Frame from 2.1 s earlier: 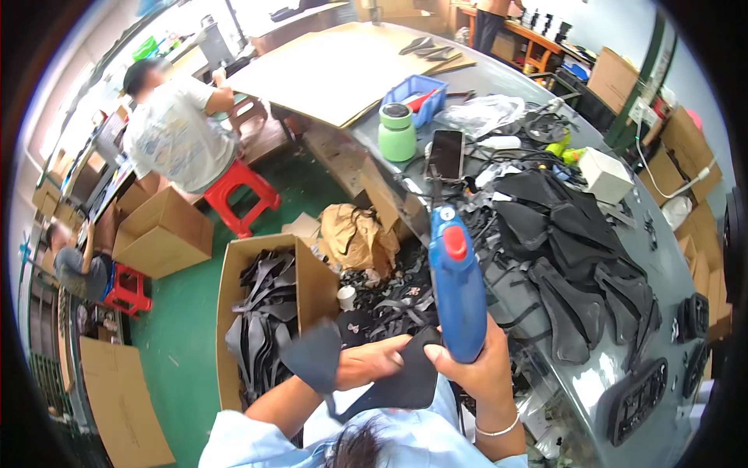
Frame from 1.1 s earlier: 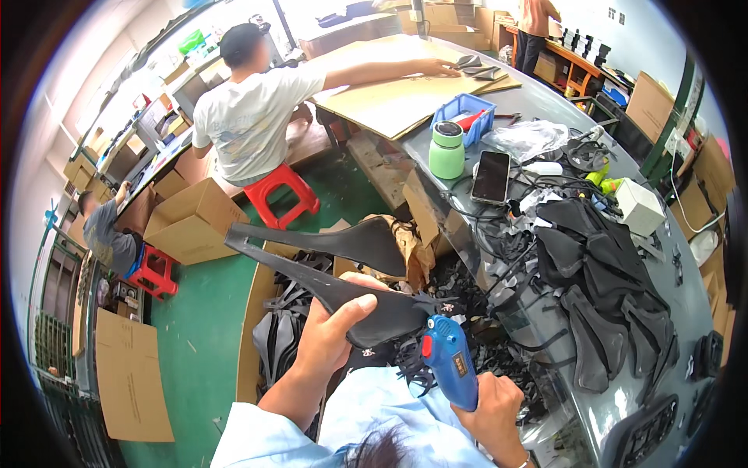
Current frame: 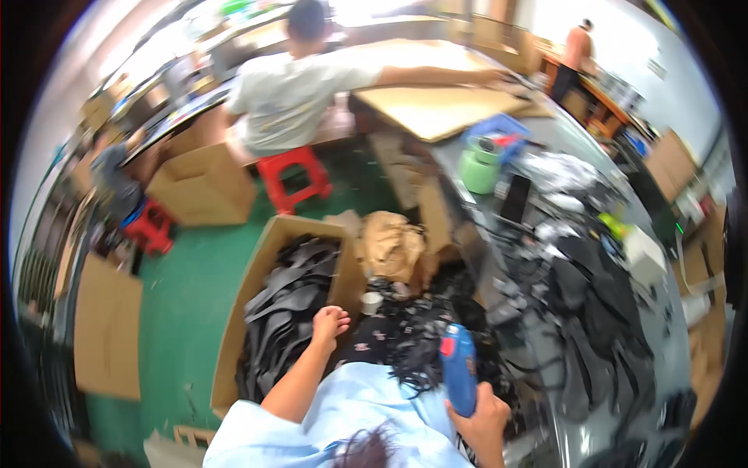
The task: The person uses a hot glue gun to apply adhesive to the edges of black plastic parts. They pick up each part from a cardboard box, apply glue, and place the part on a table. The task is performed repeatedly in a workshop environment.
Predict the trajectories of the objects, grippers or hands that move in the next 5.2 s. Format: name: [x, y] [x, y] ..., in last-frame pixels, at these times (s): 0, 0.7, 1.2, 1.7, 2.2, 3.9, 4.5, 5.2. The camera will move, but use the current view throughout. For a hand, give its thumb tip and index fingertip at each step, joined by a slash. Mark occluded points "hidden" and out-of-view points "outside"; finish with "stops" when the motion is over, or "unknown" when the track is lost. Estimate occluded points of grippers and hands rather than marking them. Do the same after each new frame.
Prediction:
blue handheld power tool with red button: [458, 369] [496, 393] [504, 393] [572, 353] [471, 349] [554, 324] [458, 365] [458, 370]
black saddle-shaped forked part: [581, 369] [584, 380] [573, 372] [485, 353] [435, 294] [436, 349] [385, 323] [364, 289]
left hand: [339, 308]/[340, 309] [574, 371]/[597, 357] [550, 377]/[559, 356] [453, 384]/[463, 374] [377, 317]/[430, 284] [453, 349]/[482, 327] [390, 322]/[422, 274] [407, 293]/[422, 270]
right hand: [446, 406]/[474, 399] [470, 411]/[496, 417] [471, 408]/[496, 412] [524, 371]/[545, 367] [437, 389]/[471, 385] [492, 368]/[509, 358] [427, 404]/[467, 398] [445, 406]/[472, 401]

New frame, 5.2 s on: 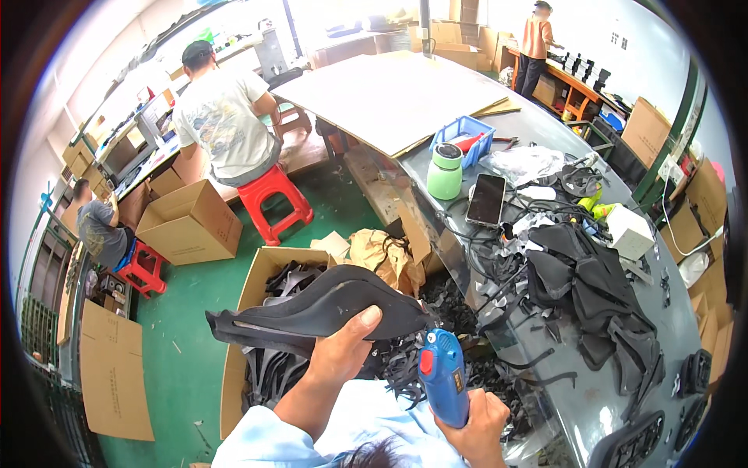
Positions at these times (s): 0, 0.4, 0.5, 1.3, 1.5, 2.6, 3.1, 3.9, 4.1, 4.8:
blue handheld power tool with red button: [443, 377] [442, 375] [442, 375] [442, 375] [441, 379] [466, 354] [441, 372] [444, 376] [448, 383] [429, 389]
black saddle-shaped forked part: [330, 311] [329, 321] [327, 321] [320, 295] [332, 274] [384, 334] [340, 350] [311, 340] [306, 306] [323, 305]
left hand: [369, 311]/[384, 287] [394, 325]/[393, 289] [387, 321]/[385, 285] [408, 329]/[415, 306] [405, 339]/[419, 315] [429, 387]/[447, 351] [382, 301]/[379, 277] [406, 333]/[415, 315] [392, 336]/[404, 320] [404, 352]/[426, 340]
right hand: [436, 413]/[462, 406] [435, 411]/[461, 404] [435, 411]/[461, 404] [436, 413]/[464, 405] [439, 415]/[465, 407] [434, 403]/[463, 384] [423, 419]/[462, 408] [435, 417]/[472, 408] [447, 422]/[473, 410] [434, 427]/[458, 416]

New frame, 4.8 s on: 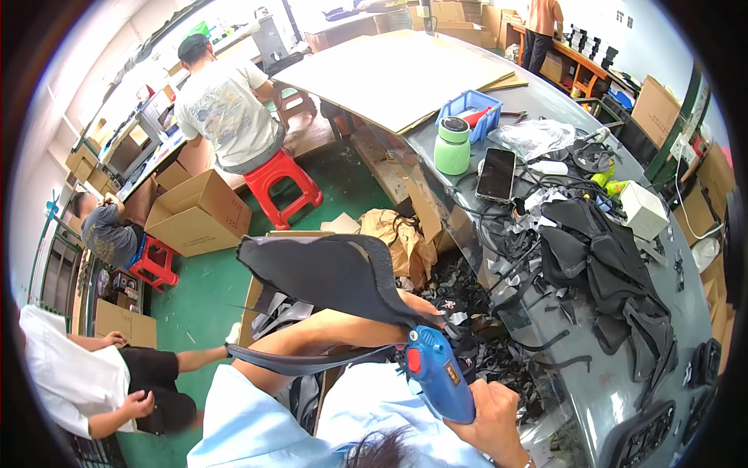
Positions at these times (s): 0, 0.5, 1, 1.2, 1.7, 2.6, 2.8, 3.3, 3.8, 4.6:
blue handheld power tool with red button: [439, 373] [445, 359] [447, 357] [447, 354] [446, 355] [531, 298] [531, 297] [447, 347] [451, 355] [459, 352]
black saddle-shaped forked part: [327, 287] [363, 283] [375, 306] [374, 309] [388, 305] [415, 357] [414, 340] [348, 299] [332, 284] [367, 280]
left hand: [413, 335]/[436, 321] [365, 262]/[365, 231] [390, 295]/[378, 264] [394, 302]/[383, 273] [410, 311]/[420, 284] [432, 362]/[454, 355] [420, 348]/[442, 323] [355, 315]/[370, 285] [335, 289]/[360, 269] [379, 307]/[381, 297]
right hand: [445, 413]/[470, 401] [444, 400]/[471, 390] [439, 400]/[466, 390] [435, 400]/[464, 389] [450, 396]/[471, 385] [482, 352]/[503, 327] [474, 347]/[499, 331] [428, 390]/[465, 381] [448, 389]/[472, 383] [449, 388]/[472, 382]

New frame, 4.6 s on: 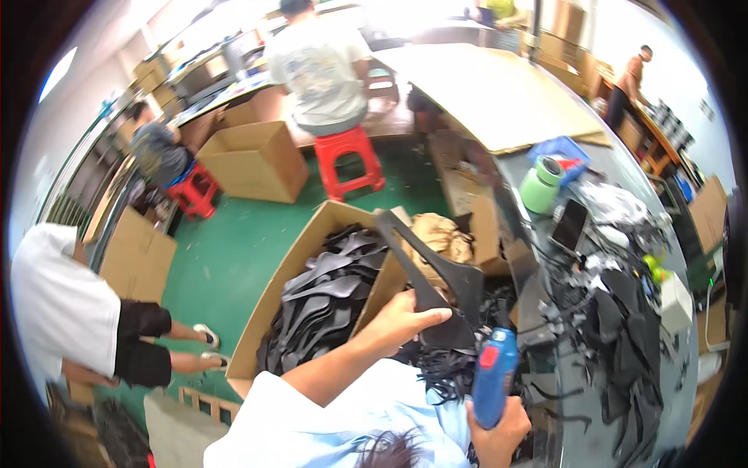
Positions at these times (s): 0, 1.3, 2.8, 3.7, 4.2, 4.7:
blue handheld power tool with red button: [494, 377] [532, 365] [527, 370] [580, 432] [577, 436] [565, 444]
black saddle-shaped forked part: [438, 284] [313, 276] hidden hidden hidden hidden
bunch of black trimmed scraps: [450, 370] [450, 370] [450, 370] [440, 304] hidden hidden
left hand: [443, 313]/[444, 304] [349, 304]/[351, 285] [337, 308]/[329, 297] [428, 283]/[420, 267] [583, 349]/[578, 343] [624, 403]/[632, 396]
right hand: [473, 407]/[497, 408] [497, 401]/[526, 391] [492, 399]/[520, 398] [551, 435]/[557, 445] [552, 435]/[556, 447] [543, 438]/[548, 449]

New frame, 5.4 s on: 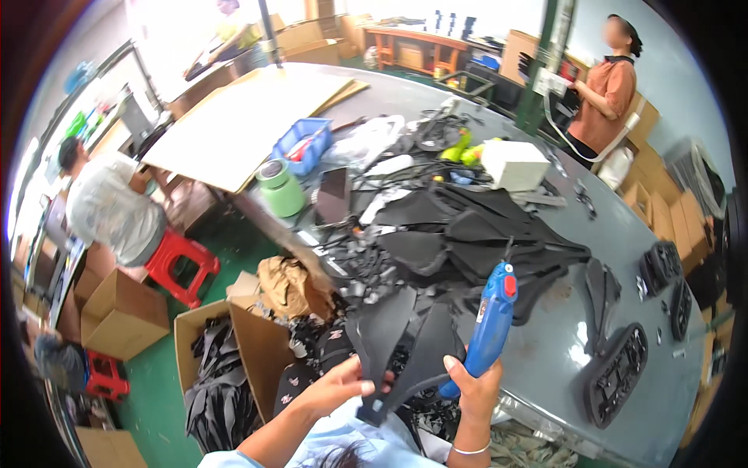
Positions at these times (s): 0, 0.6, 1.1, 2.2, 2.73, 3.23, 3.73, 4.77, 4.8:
blue handheld power tool with red button: [490, 323] [321, 384] [302, 395] [375, 319] [338, 336] [300, 394] [309, 395] stops
black saddle-shaped forked part: [403, 345] [235, 338] [239, 342] [303, 392] [220, 390] [174, 399] [161, 389] [167, 391] [169, 390]
left hand: [375, 379]/[385, 362] [222, 399]/[250, 334] [237, 416]/[252, 351] [292, 408]/[277, 383] [231, 376]/[261, 346] [185, 392]/[198, 343] [192, 376]/[213, 344] [213, 368]/[213, 345] [216, 368]/[216, 345]
right hand: [448, 362]/[468, 341] [314, 427]/[344, 405] [300, 439]/[324, 416] [342, 375]/[361, 355] [318, 399]/[340, 377] [298, 438]/[328, 421] [312, 434]/[339, 419] stops

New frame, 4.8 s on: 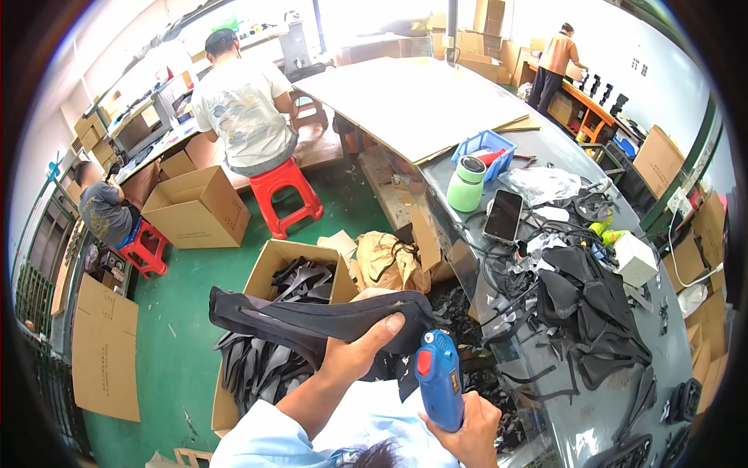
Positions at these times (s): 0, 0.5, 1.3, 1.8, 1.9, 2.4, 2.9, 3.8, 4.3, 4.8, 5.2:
blue handheld power tool with red button: [439, 379] [438, 377] [428, 386] [478, 365] [461, 363] [444, 376] [441, 381] [425, 392] [430, 380] [433, 380] [436, 377]
black saddle-shaped forked part: [327, 322] [325, 284] [379, 324] [387, 339] [388, 345] [339, 351] [320, 348] [312, 295] [367, 296] [369, 324] [374, 333]
left hand: [395, 319]/[400, 297] [406, 326]/[414, 311] [422, 357]/[432, 339] [412, 393]/[424, 371] [419, 387]/[442, 347] [384, 320]/[387, 290] [405, 336]/[414, 311] [400, 357]/[415, 345] [386, 301]/[391, 264] [383, 318]/[376, 293] [390, 329]/[388, 303]
right hand: [425, 414]/[459, 408] [434, 415]/[459, 408] [413, 429]/[446, 414] [433, 410]/[469, 397] [422, 413]/[460, 398] [423, 419]/[458, 408] [423, 422]/[458, 411] [430, 429]/[454, 420] [419, 419]/[453, 411] [415, 421]/[451, 413] [423, 417]/[455, 409]

